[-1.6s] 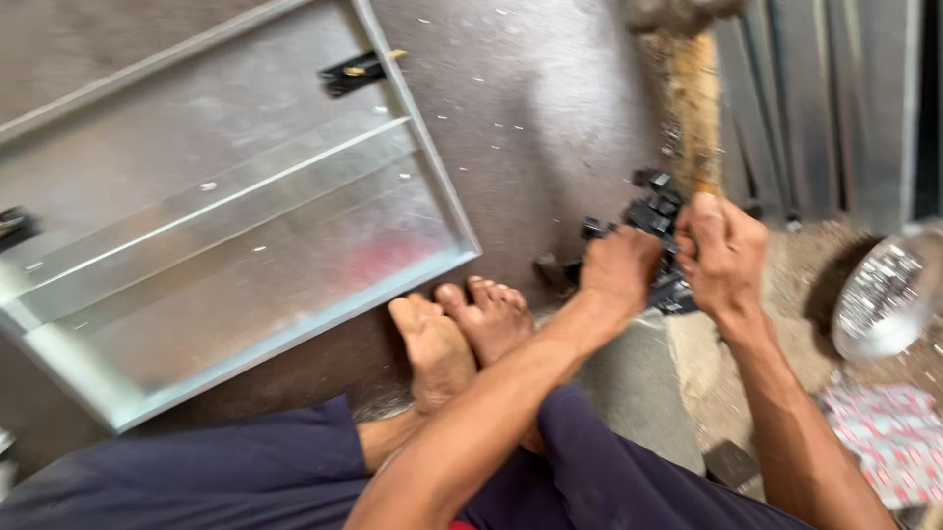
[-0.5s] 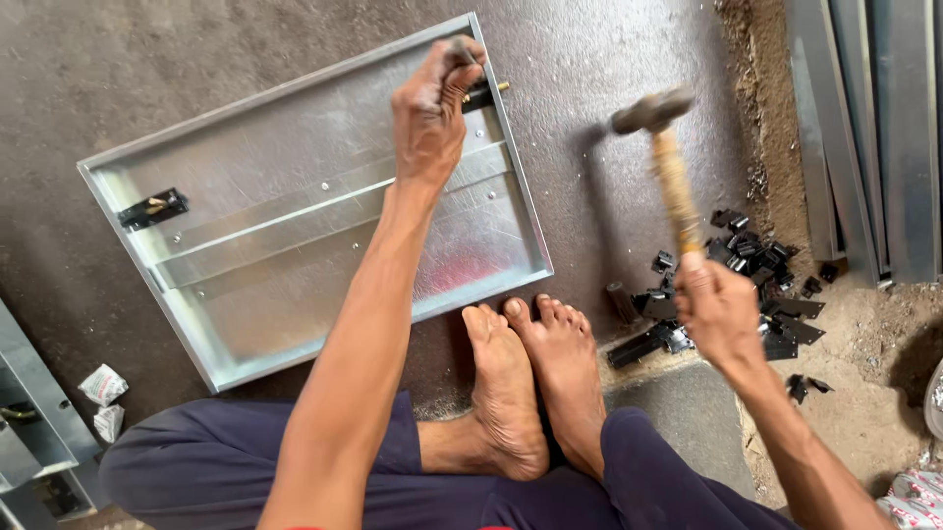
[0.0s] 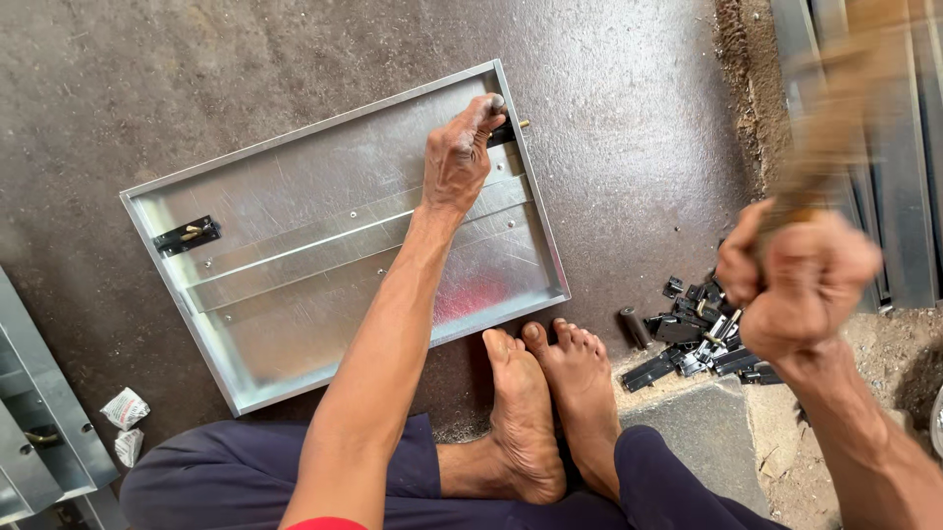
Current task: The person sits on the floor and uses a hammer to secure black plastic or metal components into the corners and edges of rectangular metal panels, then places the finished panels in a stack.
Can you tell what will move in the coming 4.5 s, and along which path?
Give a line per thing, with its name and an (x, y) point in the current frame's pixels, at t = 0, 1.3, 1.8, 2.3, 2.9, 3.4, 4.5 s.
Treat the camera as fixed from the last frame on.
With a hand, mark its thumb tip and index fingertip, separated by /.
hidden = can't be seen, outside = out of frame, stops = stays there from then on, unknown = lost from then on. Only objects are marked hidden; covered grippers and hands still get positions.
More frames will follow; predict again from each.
wooden-handled hammer: (832, 125) (662, 234) (654, 225) (597, 159) (638, 240) (675, 259) (675, 259)
rectangular metal panel with two latches: (346, 238) (346, 238) (346, 238) (346, 238) (346, 238) (346, 238) (334, 207)
thin steel punch: (495, 107) (742, 145) stops
thick steel cylinder: (634, 327) (618, 258) (504, 82) (516, 98) (497, 120) (658, 258) (658, 258)
left hand: (496, 118)/(500, 95) (595, 258)/(625, 252) (492, 97)/(501, 69) (508, 114)/(515, 83) (494, 124)/(497, 116) (485, 128)/(470, 116) (429, 302)/(400, 300)
right hand: (791, 240)/(734, 257) (689, 300)/(702, 333) (672, 294)/(668, 323) (629, 241)/(639, 273) (661, 295)/(673, 310) (758, 195)/(766, 182) (548, 165)/(544, 147)

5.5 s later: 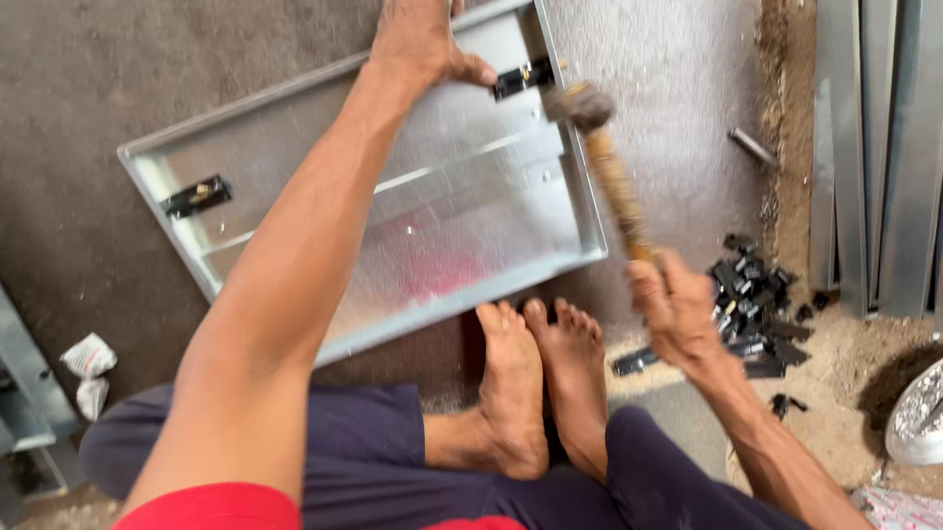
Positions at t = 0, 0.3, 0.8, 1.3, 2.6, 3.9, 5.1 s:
wooden-handled hammer: (611, 184) (599, 180) (607, 170) (719, 148) (804, 218) (784, 142) (657, 197)
rectangular metal panel with two latches: (368, 184) (365, 198) (372, 195) (387, 192) (370, 204) (366, 189) (369, 203)
thin steel punch: (753, 147) (753, 147) (753, 147) (753, 147) hidden outside outside
left hand: (495, 73)/(454, 8) (502, 66)/(458, 19) (505, 76)/(464, 22) (510, 85)/outside (596, 75)/(607, 56) (493, 79)/outside (492, 67)/outside
right hand: (638, 264)/(628, 273) (623, 245)/(622, 268) (630, 248)/(634, 277) (677, 254)/(652, 270) (757, 310)/(726, 330) (653, 244)/(631, 271) (668, 263)/(665, 286)

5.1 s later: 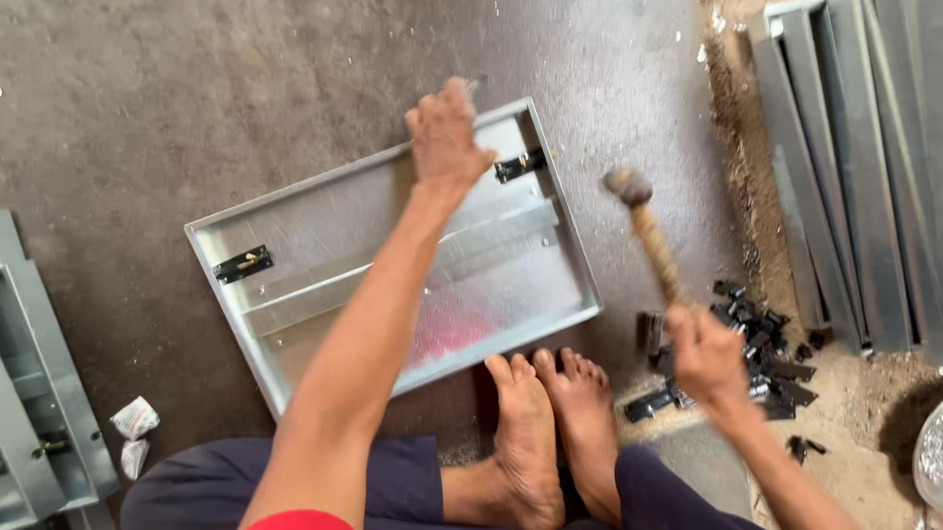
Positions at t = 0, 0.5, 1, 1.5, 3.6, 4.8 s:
wooden-handled hammer: (654, 250) (696, 265) stops
rectangular metal panel with two latches: (398, 268) (379, 271) (453, 279) outside hidden hidden
thin steel punch: (469, 87) (608, 223) stops
left hand: (502, 150)/(468, 93) (491, 146)/(460, 129) (429, 381)/(439, 363) outside unknown
right hand: (672, 308)/(672, 330) (596, 309)/(600, 278) (570, 398)/(557, 375) (243, 237)/(156, 214) (616, 287)/(624, 263) (709, 339)/(710, 330)

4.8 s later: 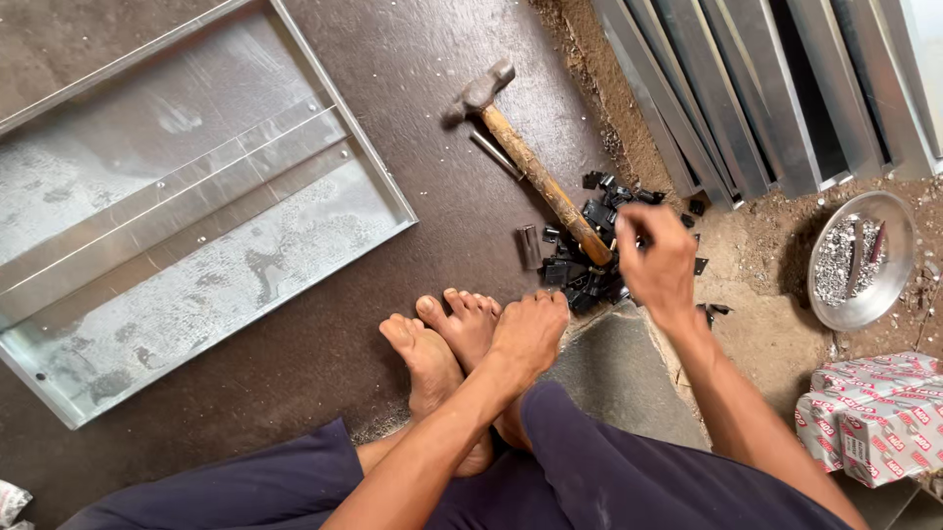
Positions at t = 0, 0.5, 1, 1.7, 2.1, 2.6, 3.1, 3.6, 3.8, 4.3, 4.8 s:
wooden-handled hammer: (528, 165) (528, 165) (528, 165) (528, 165) (528, 165) (528, 165) (528, 165) (503, 189) (487, 173) (481, 160) (626, 225)
thin steel punch: (497, 156) (497, 156) (497, 156) (497, 156) (497, 156) (497, 156) (497, 156) (497, 156) (497, 156) (497, 156) (451, 103)
black latch with brass bolt: hidden (317, 196) (308, 201) (321, 164) (319, 147) (302, 148) (322, 132) (322, 166) (308, 163) (283, 172) (306, 168)
left hand: (550, 330)/(548, 310) (340, 210)/(331, 195) (342, 230)/(336, 224) (357, 189)/(361, 183) (372, 197)/(359, 180) (374, 189)/(362, 175) (384, 171)/(371, 166) (392, 172)/(376, 169) (388, 166)/(373, 170) (382, 180)/(369, 175) (455, 113)/(464, 109)
right hand: (621, 222)/(621, 214) (627, 125)/(630, 122) (396, 74)/(401, 77) (439, 172)/(427, 161) (407, 141)/(399, 131) (399, 178)/(412, 173) (501, 166)/(516, 140) (516, 234)/(520, 240) (496, 229)/(512, 251) (500, 218)/(516, 247) (631, 279)/(627, 314)

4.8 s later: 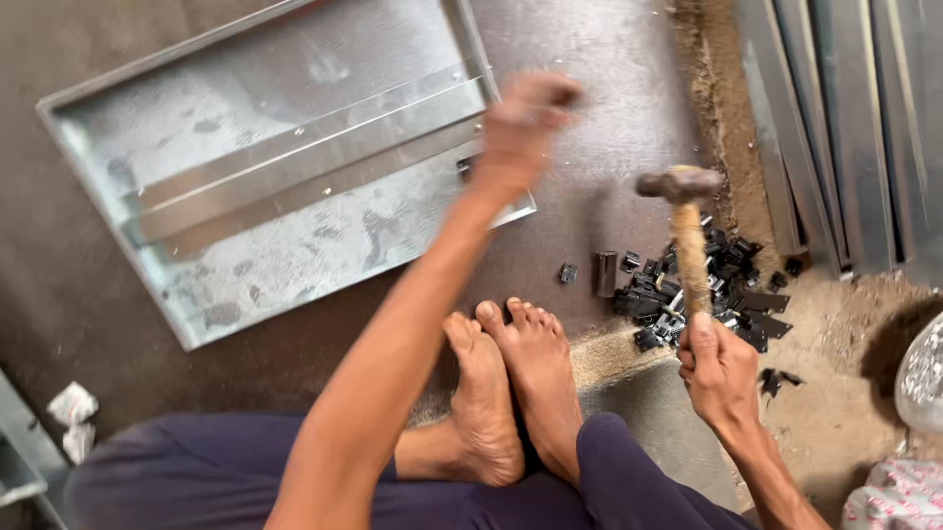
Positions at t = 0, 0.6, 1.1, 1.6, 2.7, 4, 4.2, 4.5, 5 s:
wooden-handled hammer: (690, 258) (706, 172) (597, 191) (690, 216) (863, 250) (678, 278) stops
mottled rectangular metal panel: (292, 165) (292, 165) (292, 165) (292, 165) (292, 165) (292, 165) (292, 165) (332, 141) (313, 126)
thin steel punch: (560, 97) (498, 137) (496, 138) hidden (577, 324) stops
thick steel cylinder: (604, 272) (604, 272) (604, 272) hidden (510, 122) (575, 234) stops
left hand: (566, 110)/(577, 108) (500, 146)/(504, 125) (488, 145)/(496, 127) (607, 250)/(583, 253) (490, 132)/(505, 106) (492, 183)/(460, 143) (509, 215)/(456, 140) (476, 224)/(449, 214) (469, 193)/(456, 173)
right hand: (700, 318)/(682, 350) (707, 284)/(673, 308) (632, 257)/(636, 284) (693, 275)/(681, 308) (702, 281)/(675, 282) (697, 152)/(699, 143) (701, 135)/(704, 134) (579, 224)/(584, 217) (577, 232)/(604, 192)

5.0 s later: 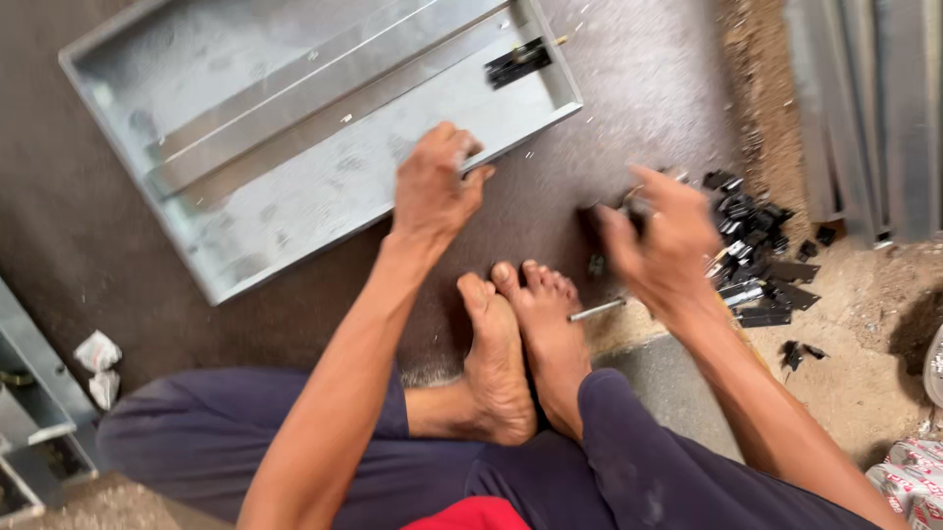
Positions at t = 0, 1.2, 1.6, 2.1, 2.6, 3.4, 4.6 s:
wooden-handled hammer: (707, 287) (575, 166) (575, 159) (574, 158) (571, 160) (556, 171) (643, 183)
mottled rectangular metal panel: (324, 96) (299, 107) (300, 111) (305, 109) (310, 108) (323, 112) (283, 99)
thick steel cylinder: (597, 221) (696, 184) stops
left hand: (490, 168)/(477, 147) (490, 177)/(482, 162) (491, 178)/(484, 163) (492, 181)/(482, 166) (498, 153)/(485, 139) (499, 72)/(467, 60) (503, 54)/(466, 47)
right hand: (605, 212)/(637, 169) (597, 237)/(606, 261) (600, 240)/(610, 260) (600, 232)/(612, 258) (602, 231)/(611, 259) (606, 237)/(604, 260) (672, 243)/(691, 231)

